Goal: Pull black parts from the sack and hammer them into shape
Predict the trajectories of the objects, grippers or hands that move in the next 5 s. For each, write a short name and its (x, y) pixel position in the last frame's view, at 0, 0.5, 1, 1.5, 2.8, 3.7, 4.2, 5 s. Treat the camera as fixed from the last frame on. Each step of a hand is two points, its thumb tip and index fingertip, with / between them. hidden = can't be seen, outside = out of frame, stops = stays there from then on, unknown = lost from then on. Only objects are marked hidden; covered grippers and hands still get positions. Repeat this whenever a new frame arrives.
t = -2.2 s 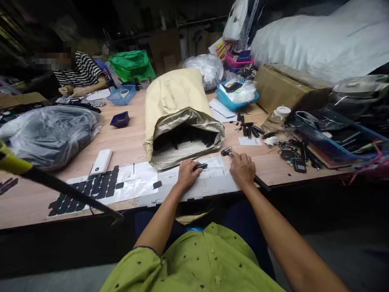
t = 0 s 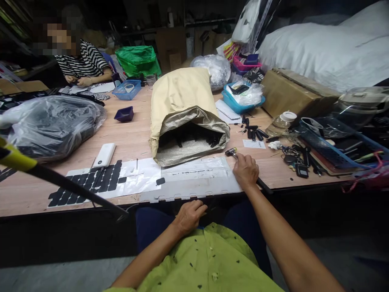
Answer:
small hammer with black handle: (236, 157) (236, 157) (236, 158) (235, 157) (213, 170) (237, 159) stops
slim black plastic part: hidden hidden hidden (203, 166) (203, 165) (205, 212) (208, 209) hidden
left hand: (201, 212)/(206, 208) (207, 209)/(209, 210) (178, 142)/(175, 142) (203, 168)/(204, 166) (204, 167)/(206, 165) (202, 215)/(204, 212) (202, 200)/(203, 202) (164, 148)/(165, 145)
right hand: (237, 161)/(235, 155) (237, 162)/(235, 156) (236, 162)/(235, 156) (236, 161)/(234, 156) (216, 172)/(209, 166) (239, 163)/(236, 157) stops

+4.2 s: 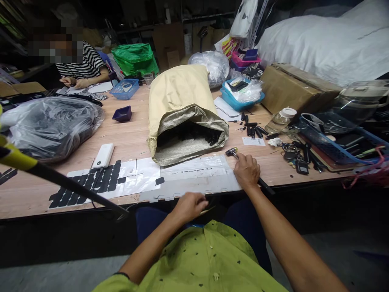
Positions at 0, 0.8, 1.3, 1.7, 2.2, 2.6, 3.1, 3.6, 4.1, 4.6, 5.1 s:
small hammer with black handle: (236, 157) (235, 157) (234, 156) (234, 156) (235, 157) (215, 164) (209, 168) (229, 156) stops
slim black plastic part: hidden hidden hidden (202, 161) (203, 163) (204, 163) (205, 162) (206, 163) (210, 213) (209, 208) hidden
left hand: (202, 199)/(202, 201) (163, 147)/(164, 144) unknown
right hand: (238, 161)/(236, 155) (236, 161)/(235, 155) (236, 160)/(234, 155) (236, 161)/(234, 155) (237, 161)/(233, 155) (217, 168)/(211, 162) (212, 170)/(206, 165) (232, 160)/(229, 155) stops

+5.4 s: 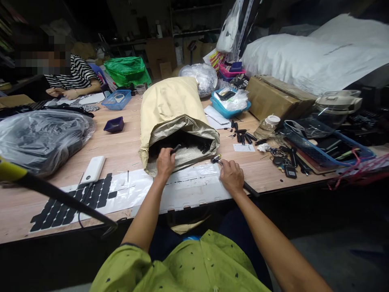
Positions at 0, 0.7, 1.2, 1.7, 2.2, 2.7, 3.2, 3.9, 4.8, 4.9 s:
small hammer with black handle: (221, 163) (222, 162) (210, 170) (203, 174) (230, 161) stops
slim black plastic part: (175, 148) (198, 170) (198, 171) (196, 171) (200, 171) (213, 225) hidden hidden hidden hidden
bunch of black plastic parts: hidden hidden hidden hidden hidden hidden hidden (203, 143) (197, 143) (191, 148)
left hand: (174, 155)/(175, 152) (195, 174)/(196, 170) (196, 174)/(197, 171) (196, 174)/(198, 171) (196, 174)/(198, 171) (204, 221)/(208, 217) (184, 222)/(189, 217) (204, 141)/(205, 139) (197, 151)/(199, 144) (193, 156)/(197, 148)
right hand: (224, 167)/(221, 161) (225, 166)/(221, 161) (212, 174)/(206, 168) (207, 176)/(200, 171) (231, 165)/(228, 159) stops

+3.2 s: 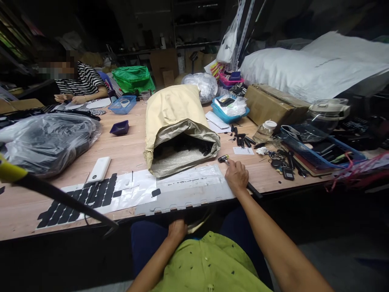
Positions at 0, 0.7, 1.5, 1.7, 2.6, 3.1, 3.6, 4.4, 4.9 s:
small hammer with black handle: (228, 163) (227, 164) (227, 165) (227, 164) (229, 165) (230, 164) (217, 175) (207, 179) (229, 166)
bunch of black plastic parts: hidden (205, 146) (199, 146) (193, 151) (186, 153) stops
left hand: (185, 225)/(190, 221) (206, 144)/(206, 143) (198, 154)/(201, 148) (195, 159)/(198, 151) (202, 177)/(200, 175) stops
right hand: (229, 167)/(228, 162) (229, 169)/(227, 163) (229, 170)/(228, 164) (229, 169)/(228, 163) (231, 169)/(230, 164) (232, 169)/(229, 163) (220, 177)/(214, 171) (211, 181)/(204, 174) (231, 169)/(229, 165)

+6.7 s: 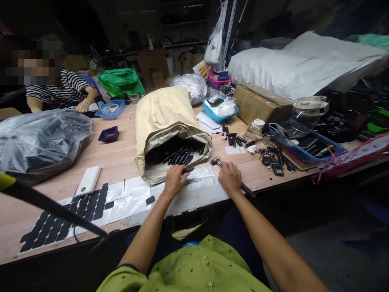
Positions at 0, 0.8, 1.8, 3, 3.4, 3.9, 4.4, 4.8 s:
small hammer with black handle: (220, 165) (209, 173) (224, 165) (220, 163) (220, 163) (219, 163) (220, 164) (218, 168)
slim black plastic part: (188, 170) (194, 177) (195, 177) hidden hidden hidden hidden hidden
left hand: (186, 173)/(186, 171) (193, 180)/(194, 177) (195, 180)/(195, 177) (186, 226)/(189, 223) (190, 169)/(192, 170) (187, 159)/(188, 158) (192, 179)/(193, 177) (193, 180)/(194, 177)
right hand: (222, 169)/(221, 163) (212, 176)/(206, 170) (226, 169)/(221, 163) (222, 166)/(220, 161) (221, 167)/(220, 161) (220, 167)/(219, 161) (221, 167)/(220, 162) (220, 172)/(215, 166)

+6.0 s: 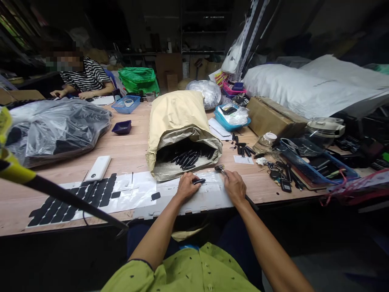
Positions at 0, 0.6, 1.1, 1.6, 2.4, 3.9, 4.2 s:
slim black plastic part: (199, 181) (207, 230) (203, 226) hidden hidden hidden hidden
slim black plastic part: hidden hidden hidden (189, 167) (198, 181) (199, 185) (197, 227)
left hand: (199, 184)/(200, 181) (204, 232)/(207, 227) (200, 228)/(200, 226) (187, 169)/(187, 168) (198, 183)/(198, 180) (199, 188)/(201, 186) (194, 230)/(196, 227)

